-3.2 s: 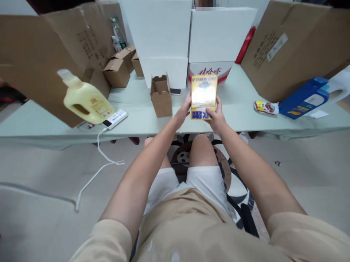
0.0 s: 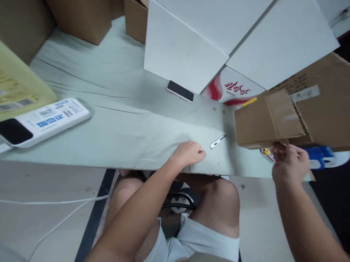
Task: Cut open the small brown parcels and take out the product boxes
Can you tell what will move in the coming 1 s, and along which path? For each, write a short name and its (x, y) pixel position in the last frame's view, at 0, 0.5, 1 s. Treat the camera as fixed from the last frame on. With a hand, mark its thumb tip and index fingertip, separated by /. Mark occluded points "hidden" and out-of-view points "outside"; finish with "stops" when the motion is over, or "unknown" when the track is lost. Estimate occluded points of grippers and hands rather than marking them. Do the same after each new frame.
small open brown cardboard parcel: (268, 121) (264, 111) hidden
left hand: (201, 153)/(197, 161) (206, 147)/(200, 155) (206, 146)/(200, 154)
right hand: (281, 143)/(287, 146) (270, 125)/(273, 126) unknown

